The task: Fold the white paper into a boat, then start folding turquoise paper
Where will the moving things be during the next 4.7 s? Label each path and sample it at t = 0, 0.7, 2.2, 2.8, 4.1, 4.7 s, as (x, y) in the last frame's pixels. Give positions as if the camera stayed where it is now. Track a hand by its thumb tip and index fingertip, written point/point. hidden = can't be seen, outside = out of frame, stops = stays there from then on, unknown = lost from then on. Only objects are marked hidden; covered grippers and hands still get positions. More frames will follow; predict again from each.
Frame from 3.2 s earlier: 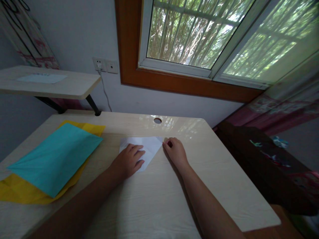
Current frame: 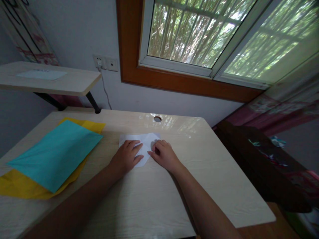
left hand: (142, 156)/(143, 145) (142, 155)/(143, 145) (126, 137)/(127, 135) (137, 148)/(141, 142) (142, 156)/(144, 147) (140, 153)/(143, 145)
right hand: (150, 152)/(154, 152) (163, 140)/(167, 145) (153, 149)/(153, 141) (150, 156)/(150, 144) (148, 161)/(146, 148) (147, 161)/(145, 148)

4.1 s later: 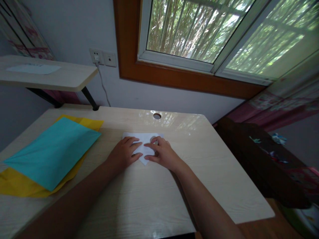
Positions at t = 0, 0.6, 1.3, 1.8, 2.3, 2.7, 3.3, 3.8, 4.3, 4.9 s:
left hand: (141, 154)/(142, 144) (139, 151)/(142, 143) (141, 153)/(145, 146) (134, 144)/(137, 135) (133, 144)/(134, 136) (140, 153)/(144, 144) (141, 155)/(146, 147) (134, 144)/(134, 136) (131, 142)/(128, 129) (142, 157)/(149, 151)
right hand: (147, 159)/(145, 146) (146, 159)/(144, 145) (148, 150)/(148, 139) (148, 151)/(147, 140) (148, 151)/(147, 140) (147, 151)/(146, 140) (148, 149)/(146, 139) stops

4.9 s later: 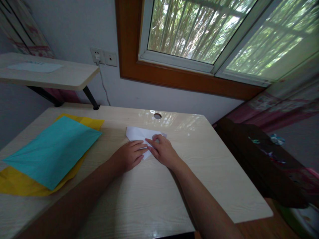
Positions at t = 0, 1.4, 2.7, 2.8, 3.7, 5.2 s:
left hand: (143, 156)/(150, 151) (142, 155)/(147, 149) (127, 139)/(128, 137) (128, 139)/(129, 134) (127, 136)/(126, 137) (129, 140)/(129, 140)
right hand: (150, 148)/(146, 140) (163, 137)/(161, 137) (159, 141)/(159, 140) (160, 141)/(160, 139) (161, 140)/(162, 138) (161, 141)/(162, 137)

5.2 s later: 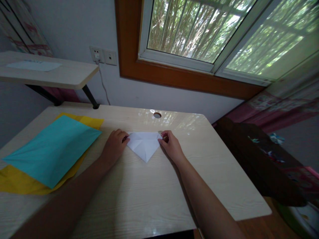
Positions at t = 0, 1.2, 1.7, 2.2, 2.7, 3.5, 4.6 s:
left hand: (128, 139)/(129, 139) (135, 143)/(137, 144) (129, 140)/(131, 137) (134, 145)/(133, 138) (135, 146)/(131, 139) (134, 147)/(130, 139) (131, 138)/(124, 124)
right hand: (160, 140)/(161, 136) (160, 141)/(162, 141) (162, 140)/(162, 139) (157, 145)/(161, 138) (156, 146)/(160, 139) (157, 146)/(160, 139) (158, 143)/(162, 139)

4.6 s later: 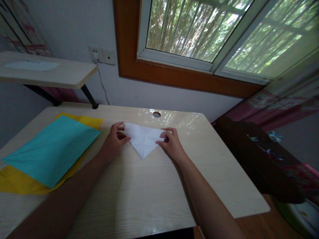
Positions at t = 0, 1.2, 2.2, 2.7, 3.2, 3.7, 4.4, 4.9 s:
white folded paper: (144, 139) (143, 133) (145, 133) stops
left hand: (130, 138)/(123, 123) (125, 131)/(120, 127) (129, 132)/(128, 136) (132, 135)/(130, 138) (131, 134)/(129, 139) (128, 132)/(128, 138) (129, 132)/(130, 139) (131, 134)/(129, 139)
right hand: (157, 142)/(161, 138) (164, 133)/(164, 137) (160, 136)/(163, 139) (161, 135)/(164, 140) (164, 134)/(165, 140) (167, 132)/(166, 141) (168, 131)/(166, 140) (160, 137)/(163, 140)

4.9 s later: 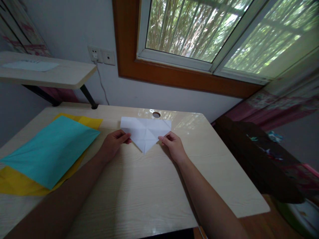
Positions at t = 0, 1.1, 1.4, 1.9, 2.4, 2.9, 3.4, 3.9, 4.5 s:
left hand: (130, 134)/(128, 139) (128, 133)/(129, 139) (127, 132)/(127, 137) (127, 132)/(127, 137) (123, 130)/(127, 137) (129, 133)/(128, 138) (125, 130)/(124, 133) (123, 129)/(124, 132) (123, 129)/(121, 130)
right hand: (159, 137)/(162, 140) (165, 134)/(165, 142) (164, 135)/(163, 142) (169, 132)/(168, 140) (170, 131)/(167, 140) (164, 134)/(165, 141) (160, 138)/(160, 143) (161, 136)/(159, 143) (164, 135)/(163, 137)

